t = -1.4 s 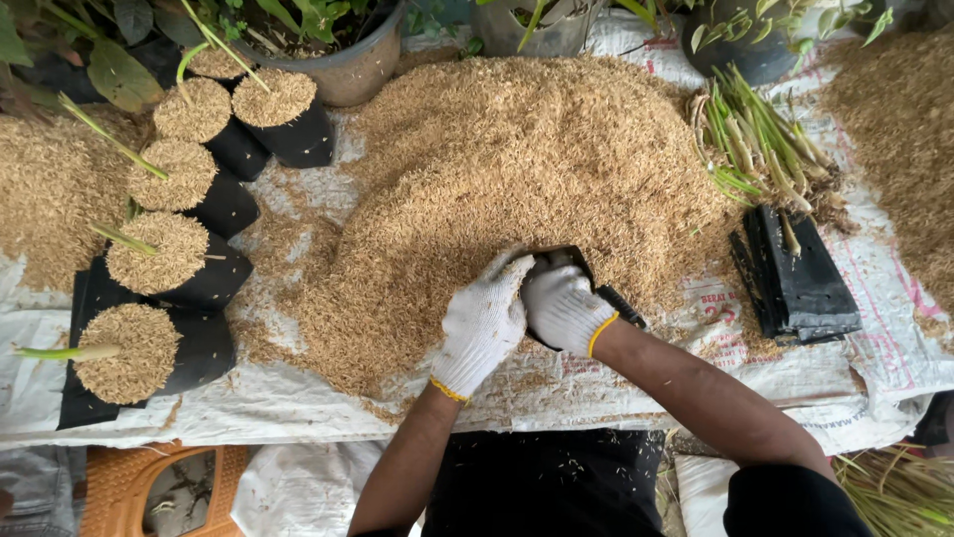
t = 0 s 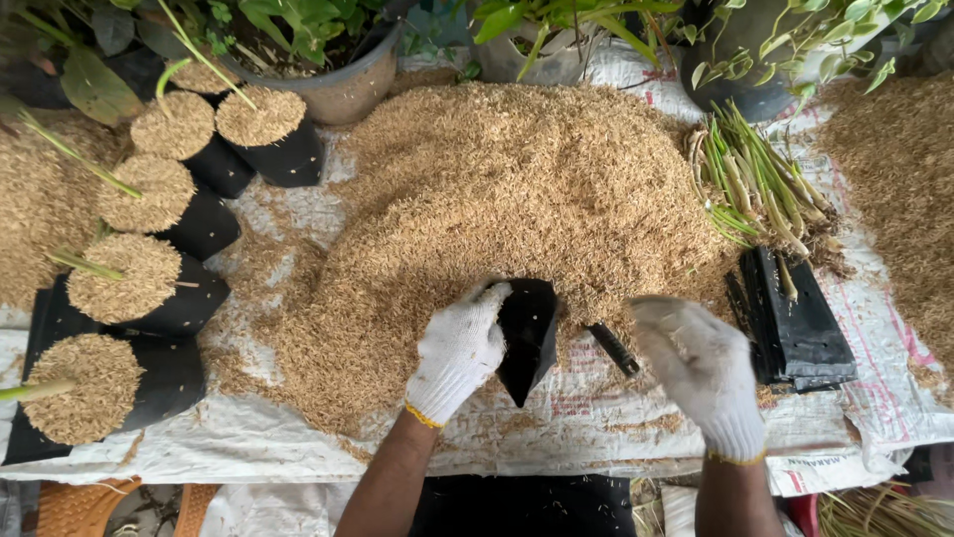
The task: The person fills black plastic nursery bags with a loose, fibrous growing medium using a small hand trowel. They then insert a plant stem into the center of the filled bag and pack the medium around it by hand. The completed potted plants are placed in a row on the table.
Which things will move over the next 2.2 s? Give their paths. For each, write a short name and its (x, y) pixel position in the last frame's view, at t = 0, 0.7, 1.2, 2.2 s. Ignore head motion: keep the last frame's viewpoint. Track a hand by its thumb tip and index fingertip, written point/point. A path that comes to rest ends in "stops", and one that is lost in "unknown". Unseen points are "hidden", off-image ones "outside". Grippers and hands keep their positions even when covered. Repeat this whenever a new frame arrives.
small black-handled trowel: (608, 345) (603, 316) (630, 316) (566, 313)
left hand: (501, 321)/(519, 287) (506, 302)/(515, 269) (504, 303)/(517, 271) (517, 303)/(524, 265)
right hand: (630, 337)/(618, 332) (590, 323)/(609, 324) (624, 321)/(636, 316) (608, 321)/(629, 332)

